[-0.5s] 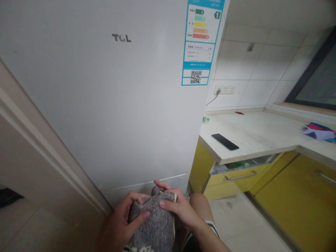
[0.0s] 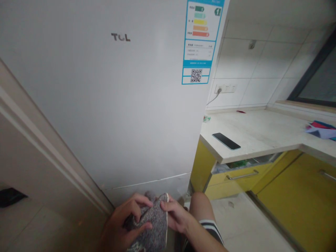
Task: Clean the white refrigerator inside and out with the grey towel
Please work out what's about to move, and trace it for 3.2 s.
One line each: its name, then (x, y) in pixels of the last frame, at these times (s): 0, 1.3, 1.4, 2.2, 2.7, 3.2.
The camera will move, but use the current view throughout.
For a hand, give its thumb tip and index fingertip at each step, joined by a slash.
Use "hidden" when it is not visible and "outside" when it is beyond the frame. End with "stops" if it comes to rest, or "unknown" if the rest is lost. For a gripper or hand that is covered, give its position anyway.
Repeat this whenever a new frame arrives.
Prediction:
grey patterned towel: (151, 224) (147, 203) (149, 205) (149, 201) (158, 211) hidden
left hand: (149, 219)/(136, 225) (135, 206)/(126, 211) (137, 206)/(127, 211) (137, 199)/(131, 198) (134, 189)/(133, 181) (101, 179)/(102, 179)
right hand: (161, 207)/(153, 208) (162, 193)/(163, 194) (164, 189)/(164, 193) (166, 187)/(171, 183) (167, 199)/(163, 188) unknown

